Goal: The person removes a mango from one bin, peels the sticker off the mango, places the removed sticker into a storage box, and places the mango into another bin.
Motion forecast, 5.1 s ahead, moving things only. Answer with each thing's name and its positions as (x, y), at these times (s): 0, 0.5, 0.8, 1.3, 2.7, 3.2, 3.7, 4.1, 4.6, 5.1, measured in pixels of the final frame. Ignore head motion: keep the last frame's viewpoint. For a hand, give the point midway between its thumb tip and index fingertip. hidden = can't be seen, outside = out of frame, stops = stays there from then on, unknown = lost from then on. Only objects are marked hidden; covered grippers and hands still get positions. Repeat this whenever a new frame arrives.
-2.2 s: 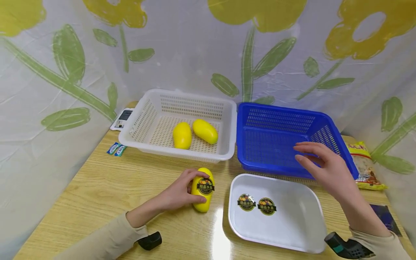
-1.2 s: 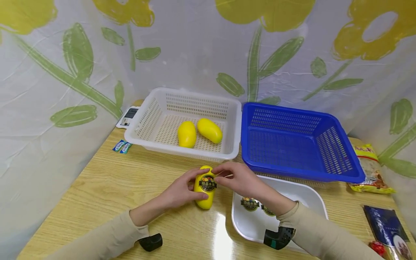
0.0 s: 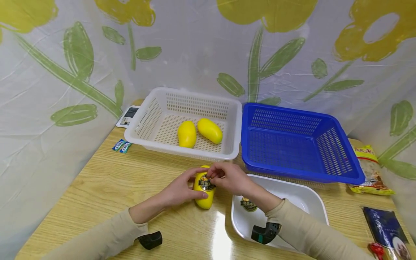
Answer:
round black and gold sticker: (207, 183) (207, 184) (206, 184) (206, 184) (298, 201) (293, 207) (290, 209) stops
right hand: (205, 179) (204, 178) (204, 178) (203, 180) (288, 196) (283, 202) (279, 206) stops

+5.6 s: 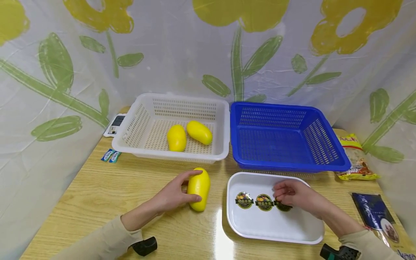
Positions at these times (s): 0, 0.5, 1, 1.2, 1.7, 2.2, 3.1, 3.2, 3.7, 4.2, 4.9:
yellow mango: (199, 189) (198, 190) (199, 189) (199, 188) (195, 187) (195, 187) (197, 186) (196, 187) (187, 186) stops
left hand: (197, 184) (197, 184) (196, 183) (193, 183) (175, 167) (119, 131) (120, 137) stops
right hand: (270, 194) (269, 195) (255, 180) (245, 175) (223, 171) (209, 172) (193, 177) (191, 178) (178, 180) (176, 182) (178, 185)

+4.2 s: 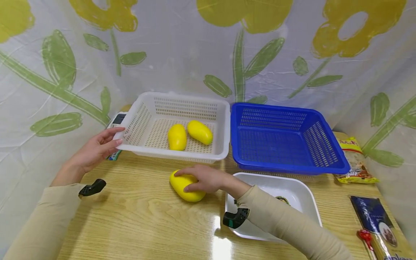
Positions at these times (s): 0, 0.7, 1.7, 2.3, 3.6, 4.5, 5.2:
yellow mango: (186, 186) (188, 187) (200, 130) (164, 130) (162, 139) (165, 137) (165, 137)
right hand: (176, 181) (178, 184) (195, 121) (158, 123) (156, 134) (189, 137) (253, 165)

